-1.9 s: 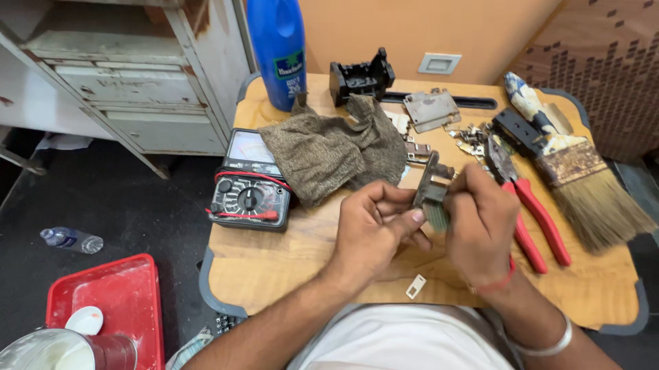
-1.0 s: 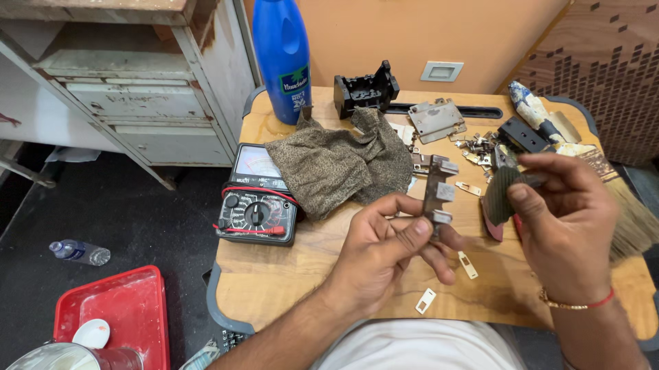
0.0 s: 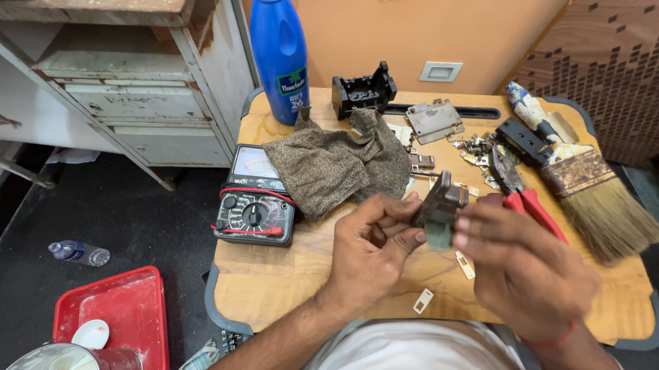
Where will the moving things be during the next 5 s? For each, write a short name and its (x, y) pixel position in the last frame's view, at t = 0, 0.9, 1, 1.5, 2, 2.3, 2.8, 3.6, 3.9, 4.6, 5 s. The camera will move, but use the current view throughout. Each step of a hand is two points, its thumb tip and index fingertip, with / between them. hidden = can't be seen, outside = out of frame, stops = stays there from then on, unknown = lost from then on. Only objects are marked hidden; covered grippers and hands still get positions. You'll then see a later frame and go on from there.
brown slotted contact carrier: (441, 202) (437, 201) (434, 194) (430, 197) (426, 196) (428, 194) (433, 201) (428, 192) (415, 181) (376, 158) (385, 176)
green sandpaper piece: (439, 231) (438, 221) (432, 241) (437, 224) (445, 227) (444, 228) (441, 222) (449, 196) (440, 208) (418, 240) (418, 240)
olive-brown cloth rag: (339, 162) (339, 162) (339, 162) (339, 162) (339, 162) (339, 162) (339, 162) (339, 162) (339, 162) (316, 161) (310, 170)
left hand: (421, 232)/(417, 215) (419, 232)/(411, 216) (414, 228)/(408, 211) (412, 226)/(405, 211) (411, 223)/(401, 208) (411, 224)/(403, 207) (414, 225)/(405, 212) (410, 223)/(405, 203) (400, 212)/(392, 193) (373, 196)/(361, 179) (388, 205)/(378, 181)
right hand: (462, 229)/(470, 230) (461, 227)/(457, 227) (455, 229)/(454, 229) (466, 225)/(462, 231) (466, 233)/(466, 231) (463, 231)/(463, 231) (458, 230)/(455, 226) (473, 199)/(467, 193) (435, 235)/(420, 212) (424, 152)/(429, 141) (408, 185)/(407, 171)

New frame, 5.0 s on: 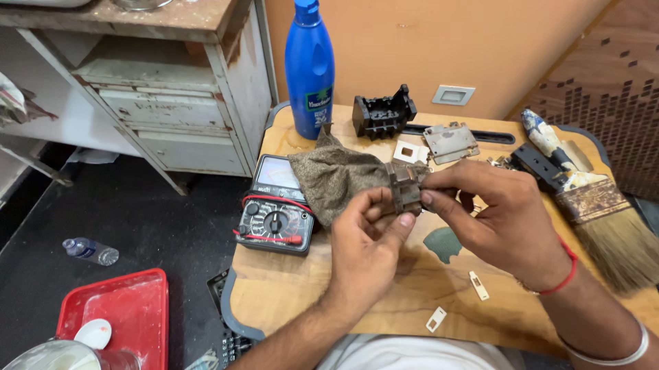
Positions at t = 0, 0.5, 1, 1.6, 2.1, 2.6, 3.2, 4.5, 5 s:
brown slotted contact carrier: (406, 188) (411, 193) (404, 175) (373, 169) (395, 176) (411, 186) (413, 190) (416, 189) (429, 193)
olive-brown cloth rag: (340, 178) (341, 180) (380, 191) (559, 256) (423, 253) (444, 250) (445, 255) (463, 248) (563, 267)
left hand: (408, 215)/(398, 193) (408, 222)/(404, 204) (397, 206)/(390, 191) (381, 190)/(372, 176) (398, 204)/(388, 185) (409, 215)/(403, 199) (414, 218)/(410, 204) (418, 218)/(417, 196) (426, 227)/(442, 225)
right hand: (428, 197)/(429, 184) (461, 237)/(429, 207) (454, 311)/(430, 292) (600, 135)/(607, 117) (419, 216)/(415, 185) (444, 188)/(459, 174) (449, 208)/(483, 207) (410, 296)/(455, 313) (535, 184)/(558, 194)

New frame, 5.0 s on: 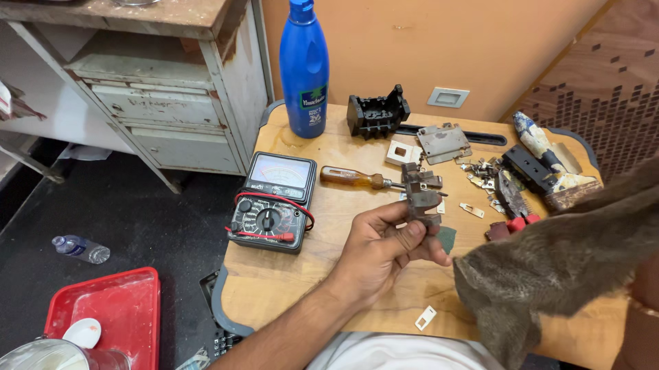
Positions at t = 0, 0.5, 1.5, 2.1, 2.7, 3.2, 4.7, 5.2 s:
brown slotted contact carrier: (422, 193) (428, 197) (438, 209) (434, 204) (427, 198) (430, 205) (419, 198) (434, 204)
olive-brown cloth rag: (551, 265) (467, 297) (465, 299) (463, 297) (455, 292) (462, 296) (474, 258) (467, 292)
left hand: (419, 227)/(435, 224) (427, 232)/(436, 211) (438, 241)/(442, 210) (432, 234)/(436, 203) (431, 235)/(428, 207) (440, 243)/(435, 219) (419, 226)/(407, 208) (432, 243)/(417, 184)
right hand: (526, 185)/(547, 195) (457, 230)/(491, 232) (465, 241)/(504, 241) (463, 240)/(502, 232) (438, 236)/(463, 245) (450, 226)/(489, 266) (580, 204)/(587, 211) (474, 214)/(521, 220)

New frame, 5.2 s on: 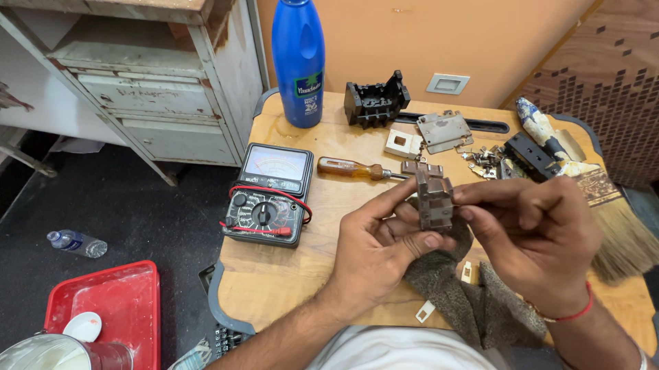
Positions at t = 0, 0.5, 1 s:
olive-brown cloth rag: (468, 291) (466, 293) (453, 300)
left hand: (432, 238)/(416, 176) (436, 233)/(431, 187) (439, 244)/(421, 177)
right hand: (477, 208)/(528, 215) (471, 207)/(522, 215) (449, 237)/(504, 278)

